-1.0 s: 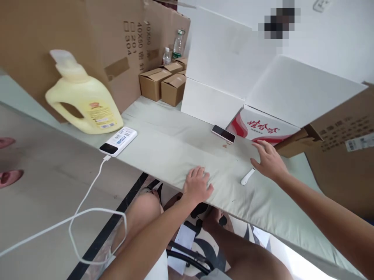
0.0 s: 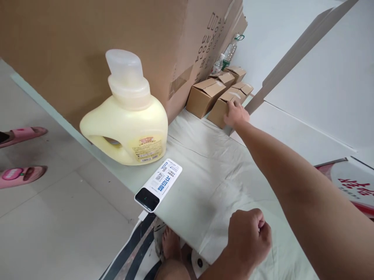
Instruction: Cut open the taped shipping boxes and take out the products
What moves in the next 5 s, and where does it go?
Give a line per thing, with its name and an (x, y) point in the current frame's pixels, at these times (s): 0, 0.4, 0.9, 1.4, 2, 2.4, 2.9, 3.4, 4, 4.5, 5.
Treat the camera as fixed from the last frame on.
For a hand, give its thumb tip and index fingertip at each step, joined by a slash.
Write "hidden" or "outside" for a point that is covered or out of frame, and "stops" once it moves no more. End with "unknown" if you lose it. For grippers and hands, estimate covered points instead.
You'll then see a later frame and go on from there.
brown shipping box taped in the middle: (225, 107) (226, 115) (294, 235) (320, 251) outside outside outside outside outside outside outside
white utility knife: (345, 276) (345, 276) (345, 276) (348, 273) outside outside outside outside outside outside outside
left hand: (260, 230)/(255, 231) (261, 224)/(259, 232) (262, 215)/(252, 189) (303, 242)/(290, 210) (335, 279)/(307, 244) outside/(311, 233) (330, 278)/(315, 245) (331, 279)/(313, 243) (335, 276)/(310, 235) (334, 278)/(313, 241) outside/(312, 233)
right hand: (225, 115)/(226, 105) (231, 125)/(231, 113) outside/(355, 260) outside outside outside outside outside outside outside outside

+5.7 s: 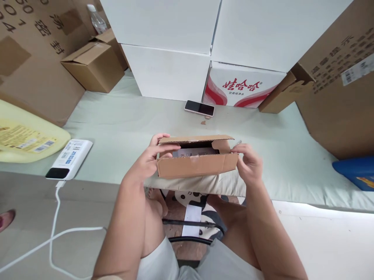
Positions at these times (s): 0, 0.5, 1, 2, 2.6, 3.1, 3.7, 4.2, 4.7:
brown shipping box taped in the middle: (197, 157) (201, 158) (198, 162) (197, 160) (194, 163) (190, 161) (156, 130) (155, 123) (155, 123)
teal and white product box: (194, 152) (194, 152) (194, 152) (194, 152) (183, 160) (182, 155) (276, 141) (231, 207) (209, 171)
left hand: (173, 154)/(177, 151) (157, 158)/(158, 162) (156, 160)/(153, 156) (149, 167)/(135, 169) (145, 170)/(133, 171) (151, 163)/(135, 171) (119, 142)/(126, 153) (209, 219)/(212, 178) (207, 187)/(200, 159)
right hand: (233, 152)/(228, 152) (250, 171)/(231, 167) (225, 168)/(211, 172) (197, 161)/(205, 156) (205, 159)/(204, 149) (184, 156)/(202, 156) (302, 147)/(278, 137) (256, 189)/(249, 177) (216, 195)/(224, 168)

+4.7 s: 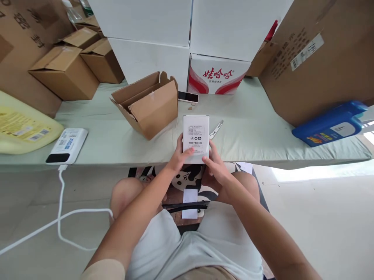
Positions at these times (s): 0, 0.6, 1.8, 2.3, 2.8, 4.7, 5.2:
teal and white product box: (196, 138) (210, 137) (244, 127) (249, 101) (243, 85) (233, 71) hidden
left hand: (195, 146)/(188, 132) (190, 150)/(197, 147) (197, 148)/(192, 140) (190, 150)/(188, 144) (189, 153)/(188, 144) (156, 133)/(154, 134) (164, 132)/(164, 134)
right hand: (202, 151)/(208, 137) (223, 151)/(204, 137) (250, 140)/(248, 138) (257, 102)/(257, 104) (243, 87)/(243, 88) unknown

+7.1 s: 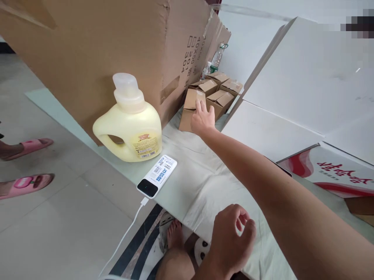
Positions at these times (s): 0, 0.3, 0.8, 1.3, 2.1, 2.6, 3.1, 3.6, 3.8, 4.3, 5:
brown shipping box taped at one end: (192, 110) (192, 112) (198, 130) (311, 244) outside outside outside outside outside outside outside
white utility knife: (348, 258) (348, 258) (348, 258) (348, 258) outside outside outside outside outside outside outside
left hand: (251, 221)/(248, 228) (255, 220)/(248, 228) (239, 211)/(238, 220) (276, 223)/(260, 194) (316, 264)/(300, 238) (321, 273)/(304, 243) (311, 264)/(307, 245) (311, 261)/(305, 241) (314, 262)/(307, 239) (310, 265)/(310, 240) (291, 255)/(306, 236)
right hand: (194, 120)/(191, 115) (180, 110)/(191, 102) (202, 143)/(202, 130) outside outside outside/(372, 278) (353, 266)/(343, 266) (358, 263)/(353, 272) (357, 260)/(348, 265) (349, 258)/(342, 266) outside

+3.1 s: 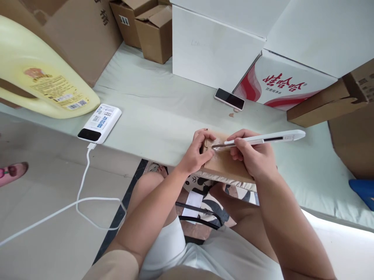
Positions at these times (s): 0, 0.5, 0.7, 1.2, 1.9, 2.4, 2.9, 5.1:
brown shipping box taped at one end: (227, 158) (227, 158) (228, 156) (230, 156) (227, 155) (234, 165) (241, 162) (243, 139)
white utility knife: (262, 139) (266, 145) (266, 139) (258, 139) (294, 144) (290, 178) hidden (273, 161)
yellow snack box: hidden hidden hidden hidden hidden (238, 157) (238, 157) outside
left hand: (213, 151)/(214, 141) (214, 150)/(215, 139) (214, 149)/(215, 137) (213, 152)/(217, 137) (203, 151)/(212, 135) (212, 149)/(211, 142) (219, 145)/(211, 154) (226, 160)/(205, 138)
right hand: (231, 140)/(228, 144) (237, 138)/(236, 145) (234, 135)/(233, 143) (229, 136)/(228, 144) (262, 135)/(260, 137) (282, 172)/(289, 169) (312, 174)/(276, 167) outside

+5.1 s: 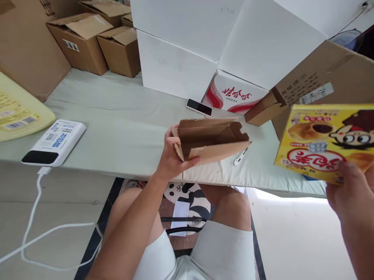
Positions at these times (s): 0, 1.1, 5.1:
brown shipping box taped at one end: (212, 141) (215, 133) hidden
yellow snack box: (327, 144) (211, 202) (263, 107)
left hand: (200, 160)/(180, 144) (203, 212)/(183, 201) (189, 166)/(186, 175)
right hand: (333, 159)/(342, 142) (215, 218)/(211, 201) unknown

